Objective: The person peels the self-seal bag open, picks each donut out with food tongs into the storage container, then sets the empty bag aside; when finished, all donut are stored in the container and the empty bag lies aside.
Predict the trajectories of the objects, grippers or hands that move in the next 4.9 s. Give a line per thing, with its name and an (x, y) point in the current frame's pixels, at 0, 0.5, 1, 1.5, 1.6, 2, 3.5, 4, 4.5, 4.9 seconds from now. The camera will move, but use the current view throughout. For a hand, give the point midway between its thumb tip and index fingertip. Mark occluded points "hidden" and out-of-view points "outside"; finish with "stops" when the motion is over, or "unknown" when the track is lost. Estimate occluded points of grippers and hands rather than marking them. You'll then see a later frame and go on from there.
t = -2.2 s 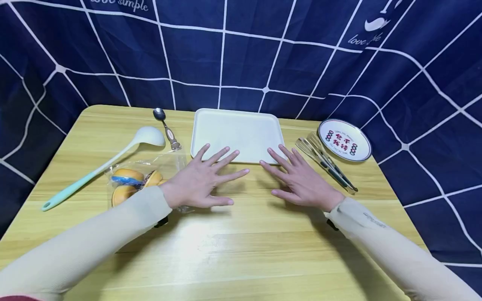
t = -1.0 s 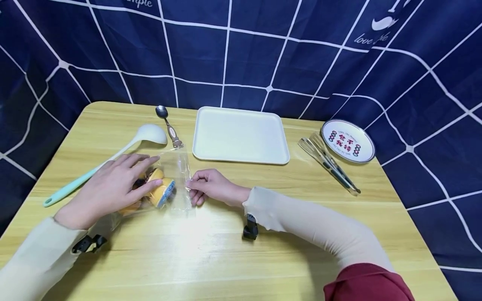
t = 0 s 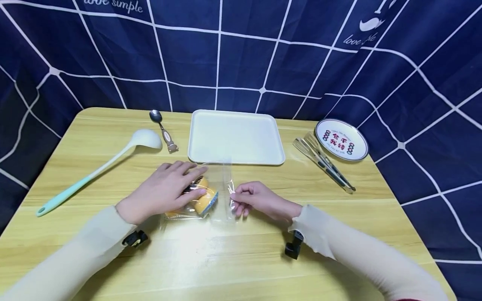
clear plastic self-seal bag: (197, 193) (216, 199) stops
blue-frosted donut: (206, 201) (225, 206) stops
chocolate sprinkle donut: (198, 184) (216, 188) (214, 192) stops
golden-brown donut: (173, 212) (191, 214) (190, 205) stops
left hand: (212, 181) (230, 186) (230, 176) (232, 164) (233, 166) (229, 173) (227, 172) (225, 172) (223, 173) (221, 172)
right hand: (238, 203) (255, 207) (259, 194) (253, 163) (250, 163) (248, 164) (257, 161) (243, 173) (251, 175) (259, 174)

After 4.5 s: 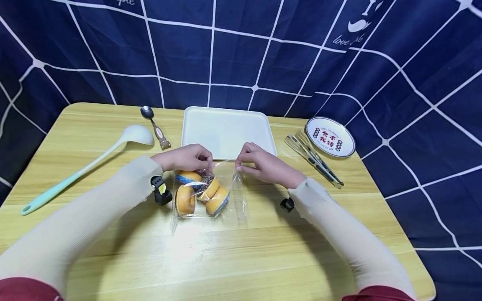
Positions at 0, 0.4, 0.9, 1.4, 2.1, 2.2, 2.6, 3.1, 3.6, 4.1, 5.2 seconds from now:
right hand: (244, 171) (252, 170) (249, 168) (250, 176) (259, 181) (261, 181) (255, 181) (250, 189) (261, 192) (256, 197) (268, 206)

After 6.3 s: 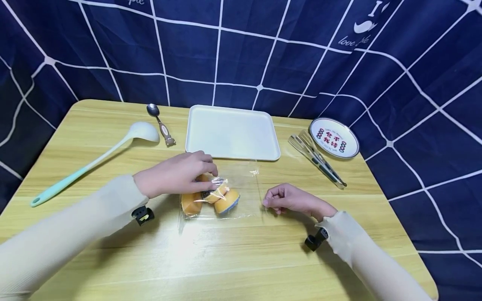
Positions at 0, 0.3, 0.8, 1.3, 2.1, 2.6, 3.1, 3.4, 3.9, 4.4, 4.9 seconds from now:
clear plastic self-seal bag: (221, 192) (221, 194) (221, 194) (220, 196) (212, 187) stops
metal food tongs: (318, 159) (318, 159) (318, 159) (318, 159) (318, 159) (318, 159) (318, 159) (316, 155) (316, 155) (312, 151) (289, 174)
left hand: (221, 182) (217, 183) (219, 183) (221, 181) (212, 169) stops
right hand: (274, 208) (273, 205) (264, 195) (254, 193) (246, 189) (244, 186) (291, 163) (324, 154) (321, 159) (317, 154) (296, 175)

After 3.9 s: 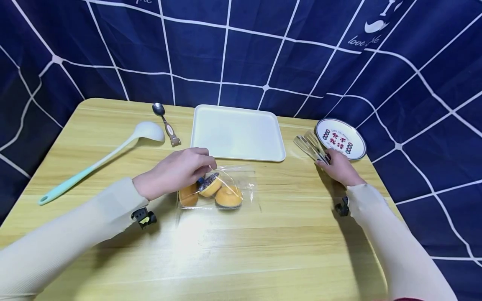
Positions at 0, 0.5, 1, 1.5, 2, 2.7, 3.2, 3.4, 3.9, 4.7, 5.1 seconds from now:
metal food tongs: (322, 156) (319, 153) (296, 177) (277, 183) (264, 186) (267, 184) (289, 181) (294, 176) (288, 146) (242, 129) (239, 130)
blue-frosted donut: (228, 196) (228, 196) (228, 196) (228, 196) (228, 196) (232, 192) (253, 183) (262, 175) (256, 132) (214, 112) (211, 113)
right hand: (327, 161) (323, 156) (303, 177) (285, 185) (278, 187) (281, 186) (303, 183) (312, 178) (299, 151) (247, 131) (243, 131)

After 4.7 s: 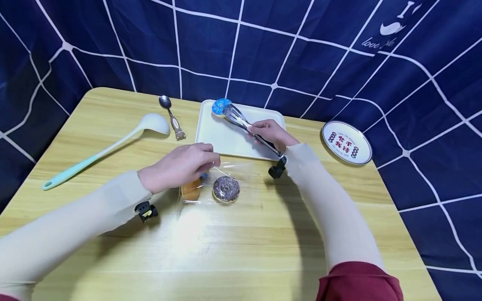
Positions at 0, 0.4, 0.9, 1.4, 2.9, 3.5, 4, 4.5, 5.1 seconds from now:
metal food tongs: (249, 127) (245, 128) (254, 133) (271, 140) (266, 184) (259, 185) (262, 184) (292, 178) (313, 152)
chocolate sprinkle donut: (226, 189) (226, 189) (226, 189) (226, 189) (226, 189) (222, 189) (226, 189) (255, 178) (280, 139)
right hand: (254, 130) (249, 129) (256, 132) (278, 141) (279, 186) (274, 186) (278, 185) (306, 181) (327, 158)

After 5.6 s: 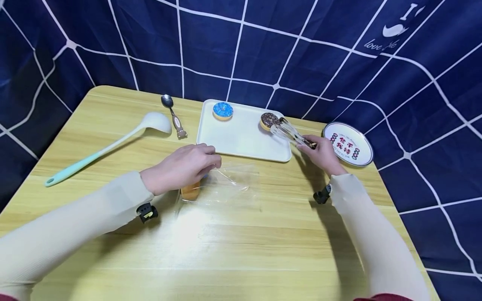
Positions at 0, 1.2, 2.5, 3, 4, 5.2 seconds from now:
metal food tongs: (297, 138) (290, 133) (300, 176) (271, 178) (244, 175) (260, 178)
blue-frosted donut: (204, 177) (204, 177) (204, 177) (204, 177) hidden (220, 174)
right hand: (307, 141) (299, 136) (308, 179) (280, 181) (251, 177) (274, 180)

